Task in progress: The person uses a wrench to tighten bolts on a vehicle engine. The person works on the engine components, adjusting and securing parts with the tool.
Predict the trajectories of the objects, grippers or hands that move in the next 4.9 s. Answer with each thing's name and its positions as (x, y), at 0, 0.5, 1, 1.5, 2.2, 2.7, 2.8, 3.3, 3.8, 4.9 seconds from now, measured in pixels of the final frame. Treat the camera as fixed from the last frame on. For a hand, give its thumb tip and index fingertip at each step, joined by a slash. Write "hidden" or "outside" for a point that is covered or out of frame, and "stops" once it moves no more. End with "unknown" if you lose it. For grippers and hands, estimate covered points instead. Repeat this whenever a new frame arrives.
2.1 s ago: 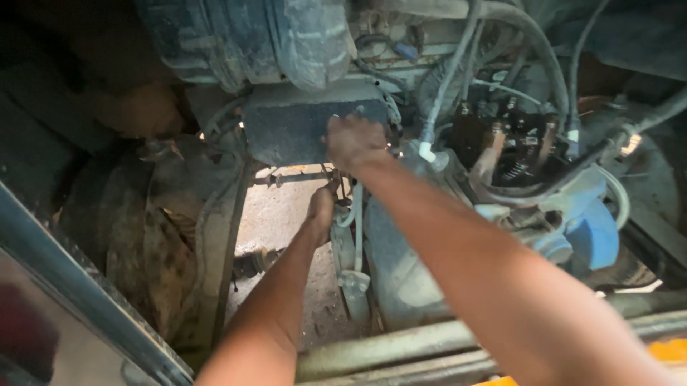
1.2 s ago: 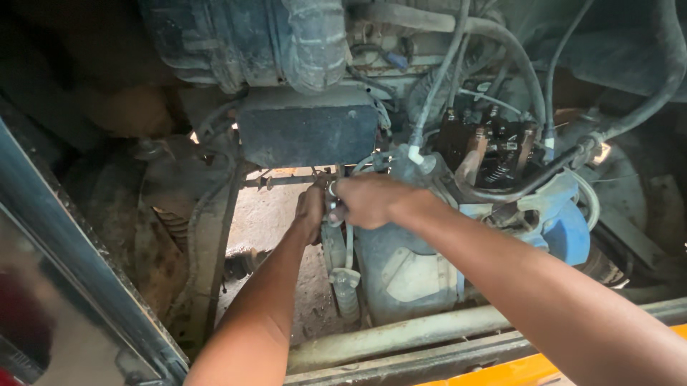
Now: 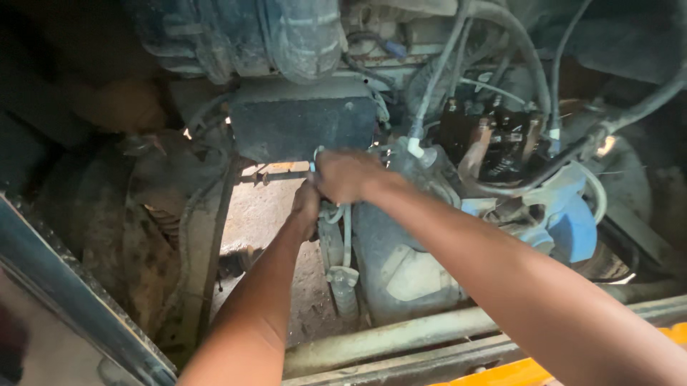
silver metal wrench: (313, 175) (317, 186) (317, 159) (311, 138) (313, 172) (320, 202) (322, 204) (318, 141) (316, 142) (312, 135)
left hand: (314, 173)/(334, 188) (328, 182)/(337, 188) (328, 183)/(326, 196) (326, 184)/(329, 191) (327, 191)/(325, 198) (319, 193)/(324, 203) (318, 194)/(326, 203) (322, 189)/(334, 196) (312, 183)/(325, 193) (319, 168)/(337, 183)
right hand: (320, 180)/(327, 174) (321, 191)/(331, 184) (332, 167)/(333, 156) (322, 144)/(321, 130) (332, 180)/(329, 173) (329, 212)/(337, 200) (331, 215)/(336, 201) (321, 141)/(331, 139) (321, 152)/(329, 141) (314, 131)/(321, 126)

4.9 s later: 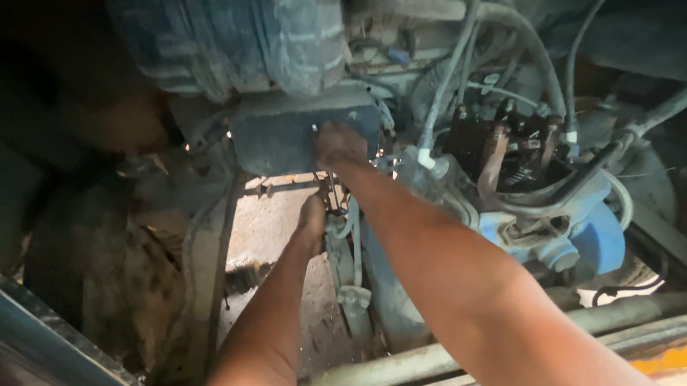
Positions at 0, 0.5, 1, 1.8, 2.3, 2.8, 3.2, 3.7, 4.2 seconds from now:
silver metal wrench: (317, 145) (329, 199) (311, 144) (333, 211) (318, 147) (311, 173) (328, 193) (312, 144) (329, 192)
left hand: (325, 178)/(345, 192) (327, 187)/(341, 199) (327, 183)/(341, 194) (316, 179)/(334, 195) (315, 176)/(340, 192) (313, 180)/(332, 189) (317, 173)/(340, 185) (312, 176)/(337, 189) (317, 185)/(341, 202)
right hand: (319, 141)/(326, 135) (336, 212)/(342, 194) (311, 140)/(325, 137) (342, 216)/(347, 203) (320, 142)/(324, 135) (313, 183)/(323, 170) (337, 209)/(344, 197) (314, 146)/(318, 138) (334, 207)/(344, 191)

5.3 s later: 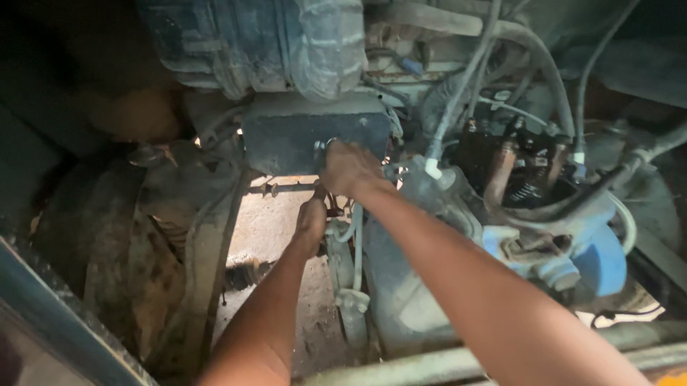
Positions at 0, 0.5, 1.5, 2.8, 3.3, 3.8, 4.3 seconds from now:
silver metal wrench: (320, 159) (328, 186) (331, 151) (321, 151) (329, 149) (334, 202) (326, 146)
right hand: (326, 168)/(335, 159) (335, 200)/(346, 188) (335, 164)/(343, 151) (327, 164)/(331, 152) (326, 166)/(340, 153) (346, 222)/(353, 206) (326, 158)/(333, 148)

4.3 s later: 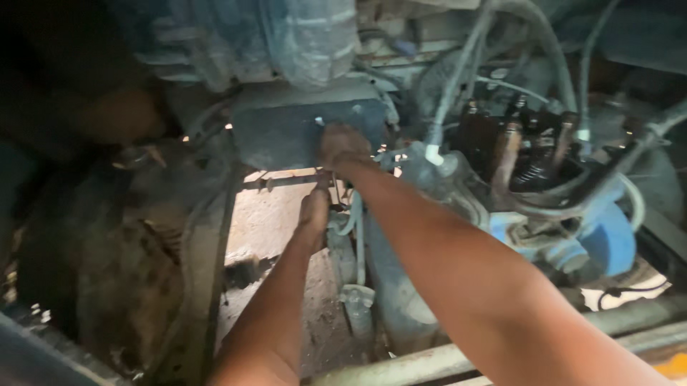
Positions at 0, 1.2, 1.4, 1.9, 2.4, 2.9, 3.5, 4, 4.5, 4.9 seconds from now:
silver metal wrench: (322, 139) (326, 141) (319, 142) (335, 208) (317, 142) (312, 162) (321, 134) (327, 140) (326, 138) (329, 132)
left hand: (320, 172)/(339, 190) (319, 174)/(330, 193) (316, 173)/(328, 192) (322, 183)/(340, 193) (321, 179)/(342, 192) (322, 206)/(329, 213) (345, 192)/(348, 207) (342, 195)/(347, 207) stops
right hand: (324, 152)/(330, 141) (328, 149)/(336, 135) (319, 145)/(326, 135) (342, 213)/(349, 193) (316, 144)/(328, 135) (314, 156)/(322, 160) (325, 143)/(333, 144) (327, 144)/(337, 150) (327, 142)/(336, 150) (331, 139)/(342, 146)

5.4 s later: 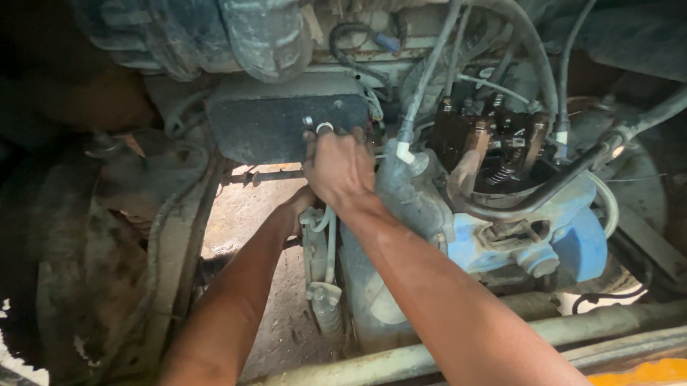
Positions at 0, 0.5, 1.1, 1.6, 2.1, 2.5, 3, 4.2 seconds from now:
left hand: (326, 190)/(333, 202) (329, 192)/(336, 204) (328, 192)/(335, 206) (329, 191)/(335, 204) (326, 194)/(333, 206) (328, 195)/(333, 211) (328, 191)/(335, 204) (276, 174)/(283, 179)
right hand: (308, 138)/(321, 147) (308, 138)/(320, 144) (310, 139)/(323, 147) (310, 140)/(322, 148) (315, 139)/(317, 132) (311, 141)/(322, 143) (311, 142)/(323, 147) (314, 133)/(323, 130)

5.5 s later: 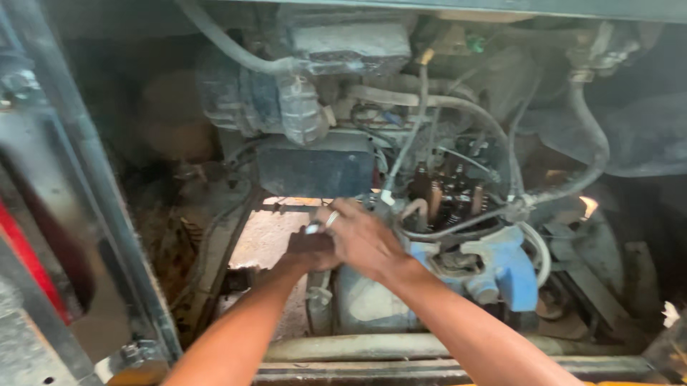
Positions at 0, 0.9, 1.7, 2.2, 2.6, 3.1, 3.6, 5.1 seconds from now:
silver metal wrench: (313, 229) (542, 245) hidden hidden hidden hidden hidden hidden
grey metal engine part with hoses: (319, 289) (324, 292) (325, 267) (337, 266) (332, 253) (323, 254) (325, 261) (319, 245)
left hand: (343, 252)/(326, 238) (342, 271)/(331, 252) (341, 268)/(323, 270) (344, 273)/(327, 269) (350, 224)/(331, 212) (338, 229)/(333, 215) (346, 229)/(319, 212) (335, 222)/(314, 218)
right hand: (335, 232)/(319, 217) (543, 249)/(550, 238) (512, 208)/(508, 208) (494, 212)/(494, 212) (494, 212)/(492, 212) (504, 225)/(500, 224) (500, 221)/(500, 220) (507, 224)/(512, 220)

